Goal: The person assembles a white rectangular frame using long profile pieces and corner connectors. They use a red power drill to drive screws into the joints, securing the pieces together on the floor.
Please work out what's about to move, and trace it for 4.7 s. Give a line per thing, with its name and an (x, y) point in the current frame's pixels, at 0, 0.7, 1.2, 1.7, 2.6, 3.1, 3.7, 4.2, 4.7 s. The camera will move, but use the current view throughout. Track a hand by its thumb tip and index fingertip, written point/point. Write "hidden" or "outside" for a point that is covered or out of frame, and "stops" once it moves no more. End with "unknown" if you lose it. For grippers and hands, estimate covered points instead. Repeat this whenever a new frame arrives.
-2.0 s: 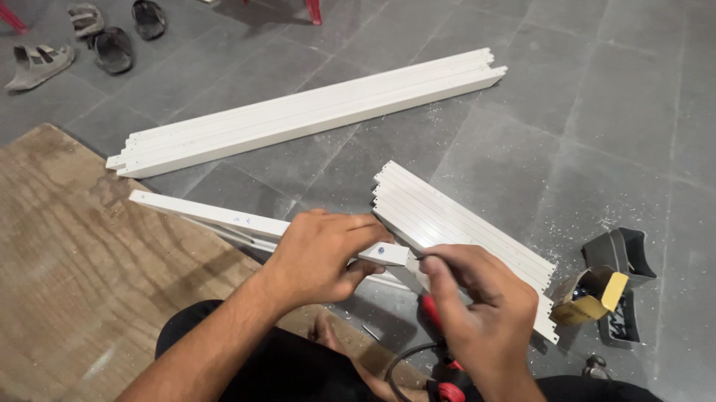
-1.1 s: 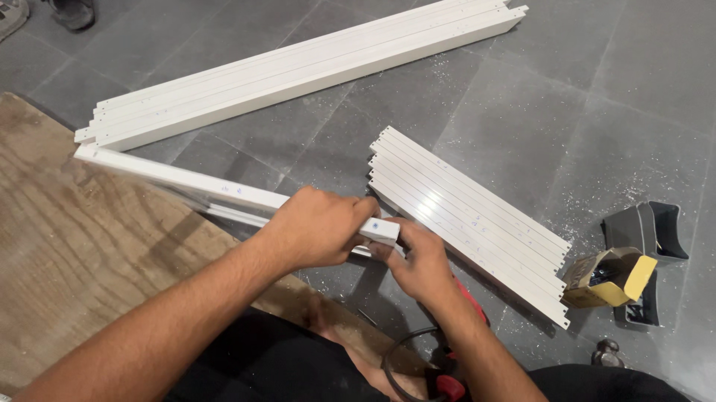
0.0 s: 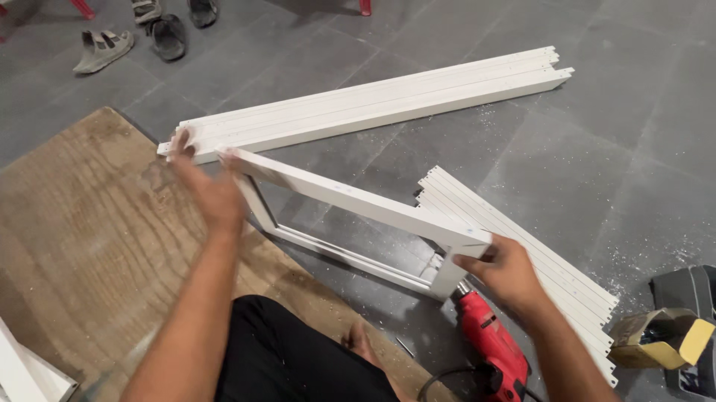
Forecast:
white rectangular frame: (352, 204) (359, 204) (363, 205) (348, 204) (332, 217) (341, 209) (339, 208) (351, 179) (355, 172)
left hand: (232, 145)/(183, 126) (238, 160)/(245, 151) (242, 160)/(246, 152) (239, 164)/(229, 148) (437, 272)/(445, 245) (432, 262)/(439, 241) (413, 262)/(431, 252) (434, 240)/(447, 218) (448, 223)/(452, 194)
right hand: (459, 259)/(465, 244) (476, 258)/(490, 240) (472, 266)/(485, 251) (458, 263)/(472, 248) (504, 278)/(505, 258) (464, 296)/(464, 280) (438, 252)/(439, 252) (456, 218)/(452, 212) (462, 220)/(450, 213)

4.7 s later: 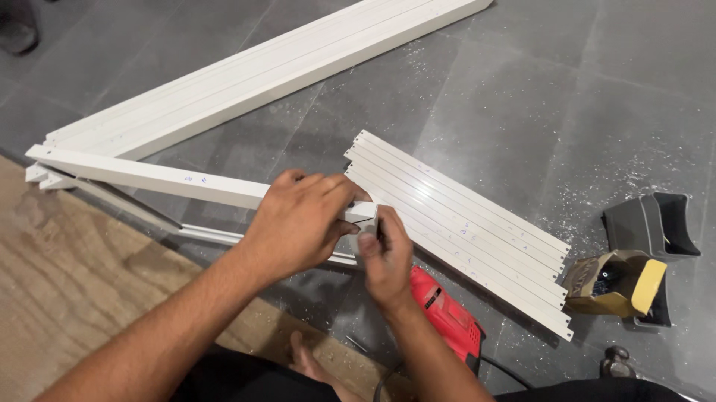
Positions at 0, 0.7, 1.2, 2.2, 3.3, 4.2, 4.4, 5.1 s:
white rectangular frame: (207, 190) (203, 187) (209, 167) (199, 174) (156, 220) (149, 228) (159, 225) (162, 221)
red power drill: (447, 319) (447, 319) (447, 319) (447, 319) (447, 319) (633, 358) outside (568, 342)
left hand: (354, 230)/(353, 191) (343, 211)/(349, 183) (337, 204)/(353, 164) (321, 234)/(318, 198) (330, 265)/(329, 217) (337, 281)/(336, 228) (342, 283)/(338, 227) (345, 277)/(341, 229)
right hand: (369, 226)/(359, 211) (367, 204)/(359, 203) (374, 178)/(351, 197) (331, 229)/(333, 227) (499, 310)/(521, 321) outside/(584, 369) outside/(715, 288) (659, 380)/(637, 271)

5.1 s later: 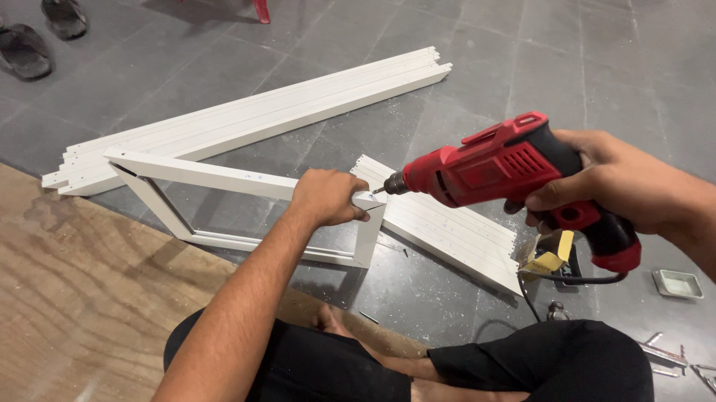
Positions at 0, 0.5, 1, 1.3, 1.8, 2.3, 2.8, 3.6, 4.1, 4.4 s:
white rectangular frame: (248, 183) (249, 182) (252, 182) (250, 183) (247, 182) (240, 181) (248, 171) (255, 172) (263, 174) (264, 177)
red power drill: (492, 170) (462, 127) (411, 110) (399, 107) (413, 110) (455, 262) (418, 267) stops
right hand: (528, 201)/(519, 174) (488, 150)/(488, 133) (401, 104)/(405, 97) (408, 99)/(408, 95) (428, 109)/(429, 106) (471, 275)/(456, 280) (426, 267)/(449, 247) (365, 230)/(366, 217) (398, 244)/(398, 243) (395, 236)/(393, 230)

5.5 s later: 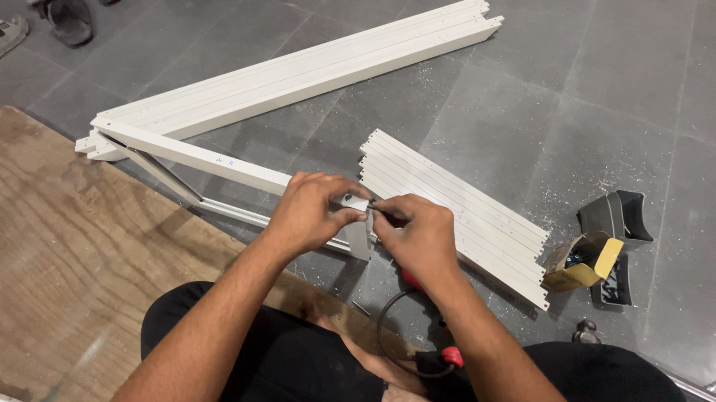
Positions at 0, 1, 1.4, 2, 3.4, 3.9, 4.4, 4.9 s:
red power drill: (416, 284) (416, 284) (416, 284) (434, 279) (515, 249) (496, 284) (495, 282) (501, 283)
right hand: (376, 216)/(378, 205) (374, 205)/(369, 218) (372, 213)/(374, 207) (447, 270)/(462, 279) (562, 284)/(521, 243) (538, 330)/(494, 274) (541, 326)/(495, 275) (544, 327)/(500, 272)

